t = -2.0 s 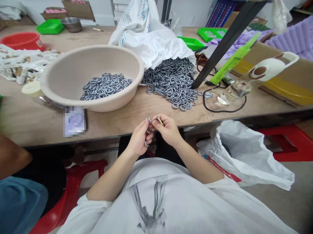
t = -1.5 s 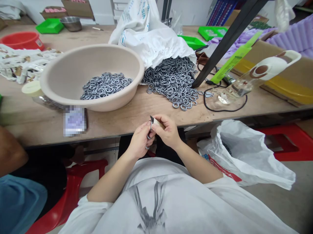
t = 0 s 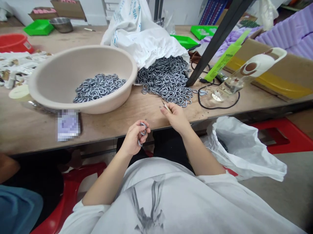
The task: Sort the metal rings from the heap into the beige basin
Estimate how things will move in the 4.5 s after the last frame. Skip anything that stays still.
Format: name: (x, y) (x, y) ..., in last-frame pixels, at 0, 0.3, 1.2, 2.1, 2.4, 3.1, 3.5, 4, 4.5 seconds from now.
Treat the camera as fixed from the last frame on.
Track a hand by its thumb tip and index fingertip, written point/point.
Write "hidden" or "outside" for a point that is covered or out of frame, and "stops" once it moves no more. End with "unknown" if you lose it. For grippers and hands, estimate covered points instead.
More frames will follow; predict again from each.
small white-handled knife: (166, 106) (161, 114) (154, 127) (175, 106) (186, 101) (194, 103) (193, 100) (195, 100) (187, 103)
bunch of metal rings: (142, 133) (151, 125) (150, 125) (106, 81) hidden hidden hidden hidden hidden
left hand: (148, 126)/(147, 127) (151, 120)/(151, 127) (152, 120)/(148, 129) (114, 78)/(110, 83) (121, 91)/(124, 101) (135, 118)/(131, 109) (151, 119)/(151, 121) (138, 111)/(138, 120) (135, 109)/(136, 116)
right hand: (160, 107)/(163, 112) (154, 114)/(154, 122) (154, 128)/(158, 135) (168, 108)/(171, 107) (181, 101)/(183, 98) (188, 102)/(191, 97) (194, 103)/(194, 97) (192, 100)/(193, 96) (185, 102)/(185, 97)

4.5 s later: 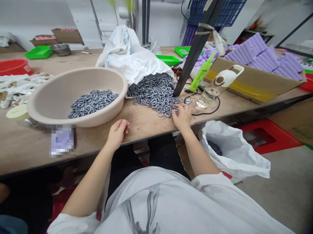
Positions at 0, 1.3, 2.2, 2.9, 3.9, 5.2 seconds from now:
small white-handled knife: (175, 112) (185, 107) (144, 131) (147, 130) (157, 112) (141, 138)
bunch of metal rings: hidden (147, 134) (139, 132) (139, 136) (143, 141) (138, 137)
left hand: (127, 120)/(128, 126) (147, 136)/(145, 134) (139, 128)/(142, 137) (137, 128)/(140, 141) (143, 135)/(147, 137) (139, 129)/(137, 140)
right hand: (173, 111)/(173, 106) (185, 109)/(184, 107) (137, 137)/(138, 131) (140, 132)/(138, 132) (157, 114)/(158, 114) (138, 141)/(147, 144)

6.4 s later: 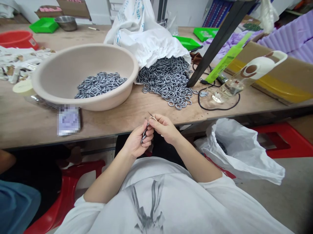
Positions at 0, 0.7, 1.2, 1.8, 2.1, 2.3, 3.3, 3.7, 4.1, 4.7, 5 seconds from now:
small white-handled knife: (153, 118) (150, 128) (152, 124) (165, 110) (172, 103) (156, 121) (168, 104) (156, 120) (158, 117) (164, 112) (180, 106)
bunch of metal rings: (144, 134) (145, 132) (146, 132) (148, 134) (145, 133) (145, 132) (145, 134) (147, 128) (148, 133) (150, 142) (145, 133)
left hand: (150, 120)/(149, 129) (151, 124)/(146, 135) (152, 125)/(147, 139) (154, 128)/(149, 140) (151, 123)/(148, 135) (150, 122)/(146, 134) (151, 128)/(153, 126) (145, 120)/(148, 128) (150, 124)/(149, 135) (154, 132)/(150, 147) (150, 126)/(152, 126)
right hand: (148, 121)/(149, 123) (149, 129)/(156, 136) (150, 123)/(159, 131) (157, 111)/(160, 115) (169, 105)/(170, 103) (155, 121)/(158, 128) (170, 105)/(169, 106) (149, 123)/(149, 127) (152, 122)/(150, 125) (165, 110)/(165, 121) (176, 107)/(178, 107)

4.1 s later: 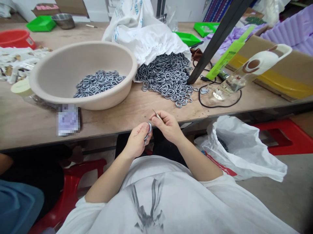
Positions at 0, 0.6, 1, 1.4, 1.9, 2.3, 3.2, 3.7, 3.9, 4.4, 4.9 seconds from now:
small white-handled knife: (157, 116) (164, 110) (180, 104) (161, 119) (155, 123) (156, 114) (156, 121) (152, 117) (158, 115) (154, 115) (158, 105)
bunch of metal rings: (148, 132) (150, 141) (145, 132) (147, 126) (146, 129) (152, 136) (145, 130) (145, 129) (146, 129) (150, 135) (98, 62)
left hand: (150, 123)/(149, 134) (153, 131)/(150, 145) (150, 124)/(152, 125) (149, 117)/(149, 124) (150, 119)/(148, 129) (152, 127)/(148, 138) (145, 118)/(147, 124) (148, 115)/(147, 122) (150, 118)/(149, 126) (155, 126)/(151, 135) (104, 59)/(101, 60)
right hand: (152, 121)/(150, 124) (165, 108)/(166, 119) (177, 105)/(178, 105) (152, 121)/(153, 122) (152, 124)/(155, 130) (156, 115)/(161, 126) (149, 121)/(149, 124) (146, 117)/(145, 116) (151, 116)/(150, 120) (154, 117)/(160, 126) (158, 105)/(160, 114)

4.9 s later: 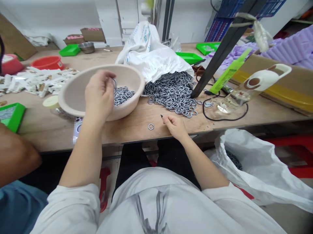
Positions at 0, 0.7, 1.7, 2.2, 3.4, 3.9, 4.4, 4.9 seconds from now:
small white-handled knife: (163, 118) (164, 117) (165, 117) (165, 117) (156, 122) (150, 126) (151, 125) (149, 135)
single metal ring: (151, 127) (153, 129) (125, 102) hidden hidden hidden hidden hidden
bunch of metal rings: hidden hidden hidden hidden (151, 126) (147, 132) stops
left hand: (118, 81)/(116, 82) (157, 137)/(155, 129) (126, 109)/(126, 104) (143, 125)/(146, 123) (147, 127)/(148, 127) (148, 129)/(149, 139) (147, 128)/(147, 139) (149, 131)/(147, 142)
right hand: (162, 117)/(165, 126) (164, 118)/(165, 125) (164, 117)/(165, 125) (164, 118)/(165, 125) (150, 121)/(153, 126) (146, 130)/(146, 132) (148, 129)/(148, 133) (150, 131)/(156, 139)

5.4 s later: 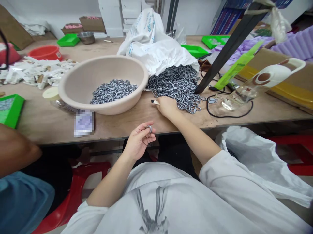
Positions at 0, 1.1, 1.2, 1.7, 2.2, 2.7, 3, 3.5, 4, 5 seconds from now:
small white-handled knife: (155, 102) (152, 132) (152, 132) (154, 123) (154, 97) (161, 126) (154, 126) (153, 132) (153, 119) (156, 124)
bunch of metal rings: (149, 129) (150, 127) (150, 127) (152, 131) (147, 134) (153, 125) (149, 131) (149, 129) (151, 131) (149, 137)
left hand: (151, 128)/(152, 124) (152, 123)/(148, 134) (153, 124)/(148, 134) (157, 130)/(151, 141) (149, 130)/(151, 127) (154, 123)/(153, 130) (153, 127)/(151, 134) (150, 126)/(149, 133) (152, 128)/(151, 135) (151, 125)/(152, 134)
right hand: (157, 103)/(158, 103) (152, 133)/(155, 137) (151, 135)/(156, 138) (156, 123)/(159, 131) (156, 97)/(156, 98) (152, 128)/(154, 126) (149, 130)/(150, 126) (151, 134)/(157, 140) (148, 117)/(150, 116) (151, 126)/(151, 125)

